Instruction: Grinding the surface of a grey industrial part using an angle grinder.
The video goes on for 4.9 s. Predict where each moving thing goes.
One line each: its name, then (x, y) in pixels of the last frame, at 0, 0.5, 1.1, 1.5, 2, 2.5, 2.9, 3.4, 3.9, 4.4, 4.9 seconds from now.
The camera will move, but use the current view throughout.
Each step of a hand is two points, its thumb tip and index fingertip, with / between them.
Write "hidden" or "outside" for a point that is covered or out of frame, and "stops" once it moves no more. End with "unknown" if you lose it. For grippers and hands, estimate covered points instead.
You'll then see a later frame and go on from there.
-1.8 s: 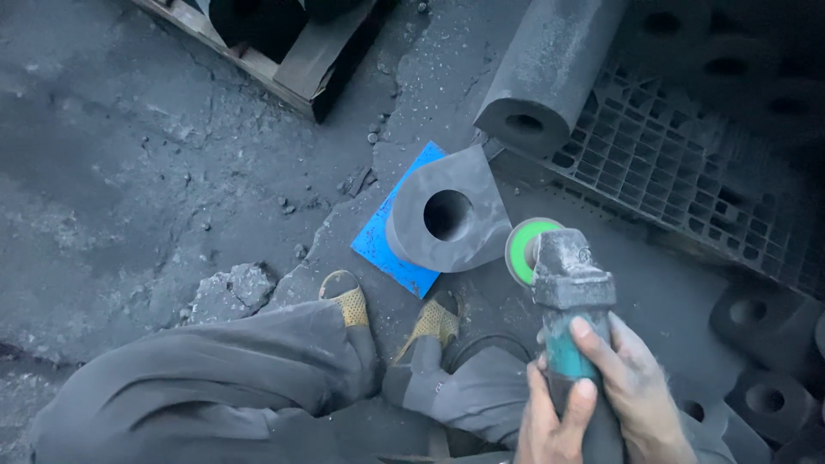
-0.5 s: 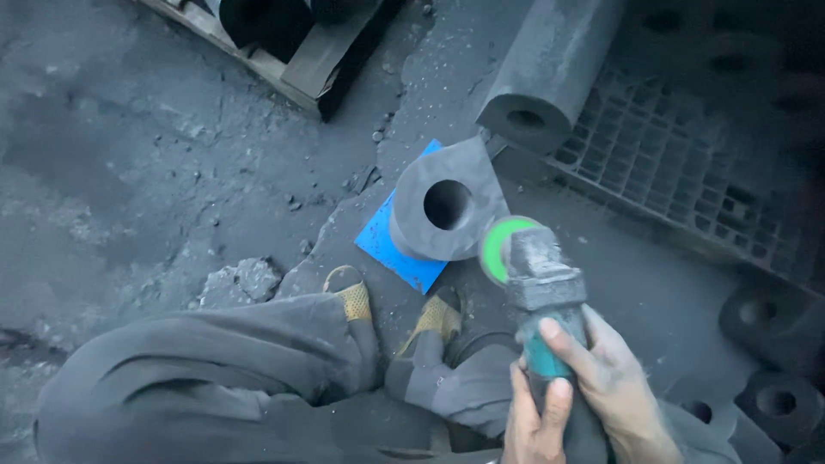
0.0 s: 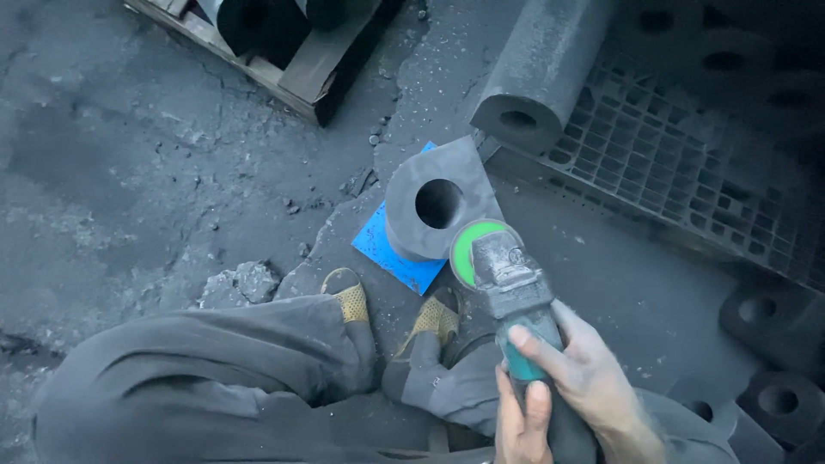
angle grinder with green disc: (528, 333) (539, 329) (553, 330) (569, 334) (554, 328) (542, 324) (583, 324) (560, 332) (553, 330) (562, 327) (785, 372)
left hand: (541, 386)/(519, 348) (541, 387)/(525, 351) (565, 388)/(537, 352) (578, 392)/(539, 359) (573, 383)/(535, 356) (560, 372)/(530, 345) (589, 378)/(548, 353) (574, 389)/(544, 353) (567, 383)/(531, 354) (557, 373)/(534, 340) (480, 388)/(473, 387)
right hand: (527, 330)/(520, 317) (530, 326)/(525, 318) (540, 326)/(537, 316) (554, 333)/(548, 322) (538, 322)/(533, 310) (528, 318)/(526, 305) (568, 318)/(561, 317) (550, 326)/(544, 319) (541, 327)/(537, 321) (560, 318)/(550, 319) outside/(759, 335)

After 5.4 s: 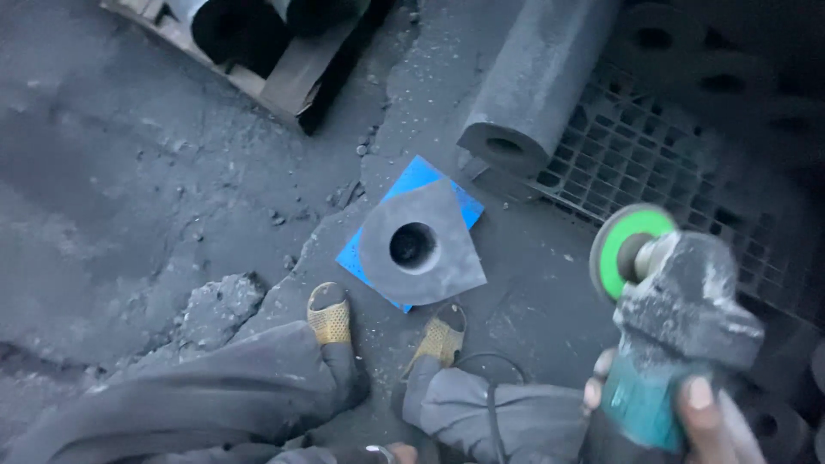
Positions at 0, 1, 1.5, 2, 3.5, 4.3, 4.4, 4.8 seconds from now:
angle grinder with green disc: (657, 367) (681, 352) (616, 359) (562, 370) (498, 380) (487, 376) (477, 384) (472, 380)
grey D-shaped part with bore hole: (418, 245) (408, 223) (404, 243) (386, 257) (377, 263) stops
left hand: (457, 393)/(448, 384) (461, 266)/(410, 219) (442, 293)/(409, 258) (407, 318)/(383, 271) (483, 437)/(488, 387) (474, 441)/(483, 387) (472, 450)/(479, 395) (464, 440)/(476, 389)
right hand: (687, 372)/(637, 333) (693, 338)/(660, 305) (617, 357)/(590, 338) (557, 385)/(542, 348) (489, 397)/(484, 363) (480, 402)/(477, 367) (474, 407)/(472, 371) (465, 404)/(465, 367)

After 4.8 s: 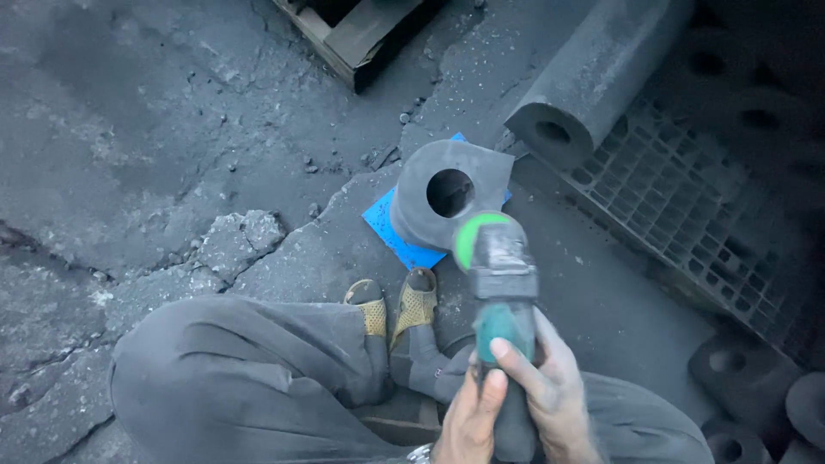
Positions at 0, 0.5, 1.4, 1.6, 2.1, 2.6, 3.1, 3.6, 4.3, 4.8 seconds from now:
angle grinder with green disc: (504, 327) (524, 332) (499, 329) (529, 328) (529, 348) (523, 348) (518, 350) (512, 342) (538, 330) (536, 330)
left hand: (492, 376)/(499, 340) (503, 389)/(499, 348) (487, 382)/(487, 344) (512, 401)/(516, 367) (507, 400)/(501, 361) (500, 397)/(497, 358) (497, 405)/(491, 365) (495, 403)/(486, 366) (515, 399)/(516, 368) (518, 390)/(513, 353)
right hand: (500, 344)/(499, 315) (516, 348)/(513, 321) (496, 347)/(492, 319) (524, 345)/(520, 318) (528, 369)/(519, 335) (517, 370)/(511, 337) (512, 373)/(507, 340) (508, 364)/(503, 330) (533, 347)/(527, 320) (538, 344)/(529, 320)

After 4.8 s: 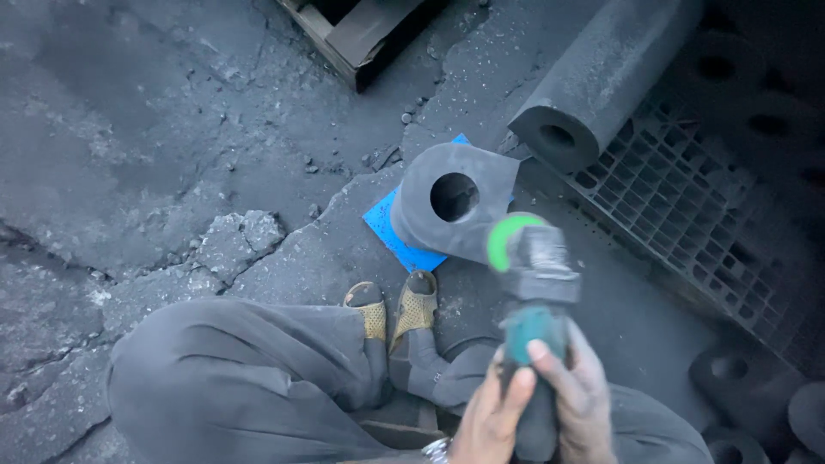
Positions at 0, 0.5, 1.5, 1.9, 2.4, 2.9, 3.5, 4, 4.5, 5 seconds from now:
angle grinder with green disc: (536, 331) (511, 364) (511, 351) (510, 323) (486, 321) (487, 335) (601, 361) (588, 362) stops
left hand: (518, 392)/(514, 354) (489, 417)/(481, 381) (491, 417)/(482, 384) (490, 368)/(499, 330) (474, 372)/(485, 340) (481, 405)/(474, 376) (522, 272)/(505, 210) (532, 216)/(520, 170) (519, 231)/(533, 176) (441, 171)/(421, 151)
right hand: (538, 346)/(529, 321) (514, 391)/(505, 353) (509, 372)/(503, 336) (505, 339)/(500, 310) (483, 344)/(484, 311) (486, 358)/(485, 323) (626, 380)/(591, 337) (607, 377)/(575, 339) (610, 372)/(566, 339) (615, 373)/(575, 333)

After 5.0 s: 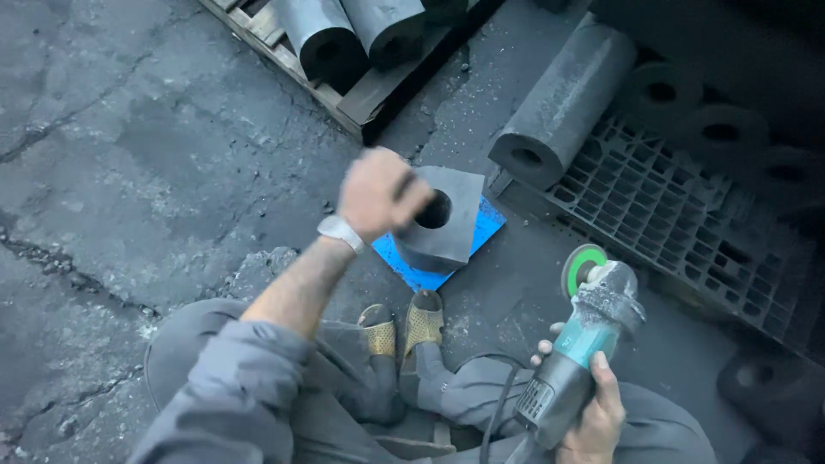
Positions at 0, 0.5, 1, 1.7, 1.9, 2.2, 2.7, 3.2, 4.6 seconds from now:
angle grinder with green disc: (583, 345) (565, 353) (554, 366) (403, 277) (391, 275) (379, 265) (394, 265) (479, 273) (472, 268)
grey D-shaped part with bore hole: (433, 217) (431, 200) (450, 255) (452, 245) stops
left hand: (421, 186)/(405, 173) (463, 253)/(436, 223) (397, 224)/(391, 242) (358, 260)/(359, 262) (363, 290)/(389, 305) (361, 284)/(373, 285) (376, 278)/(391, 299) (466, 285)/(461, 297) (466, 287)/(466, 291)
right hand: (601, 355)/(565, 325) (579, 355)/(552, 334) (552, 364)/(541, 343) (385, 275)/(399, 267) (370, 268)/(386, 267) (359, 258)/(375, 258) (377, 256)/(386, 259) (469, 260)/(469, 265) (465, 257)/(467, 260)

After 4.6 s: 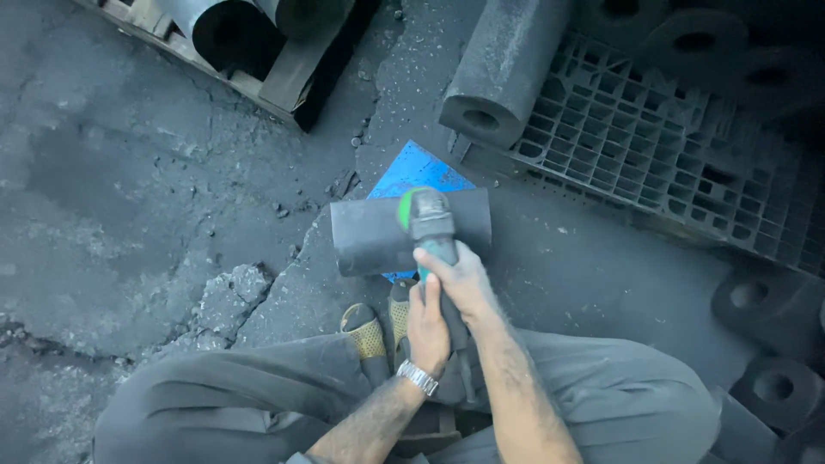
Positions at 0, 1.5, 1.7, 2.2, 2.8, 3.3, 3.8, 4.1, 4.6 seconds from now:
angle grinder with green disc: (437, 258) (660, 319) (655, 320) (649, 315) (642, 300) (634, 304) (630, 305) (624, 305) (593, 318)
grey D-shaped part with bore hole: (410, 232) (410, 232) (410, 232) (416, 234) (396, 196) (426, 211) (387, 200) (385, 208) (415, 206)
left hand: (433, 281)/(439, 281) (409, 223)/(384, 188) (395, 215)/(368, 188) (499, 252)/(492, 244) (436, 229)/(420, 191) (439, 267)/(430, 229) (401, 249)/(384, 205) (456, 228)/(407, 217) (439, 254)/(417, 217)
right hand: (424, 250)/(431, 250) (696, 306)/(648, 295) (694, 305)/(648, 293) (681, 300)/(637, 294) (674, 286)/(631, 278) (669, 294)/(621, 282) (658, 287)/(615, 281) (651, 289)/(612, 281) (612, 301)/(583, 291)

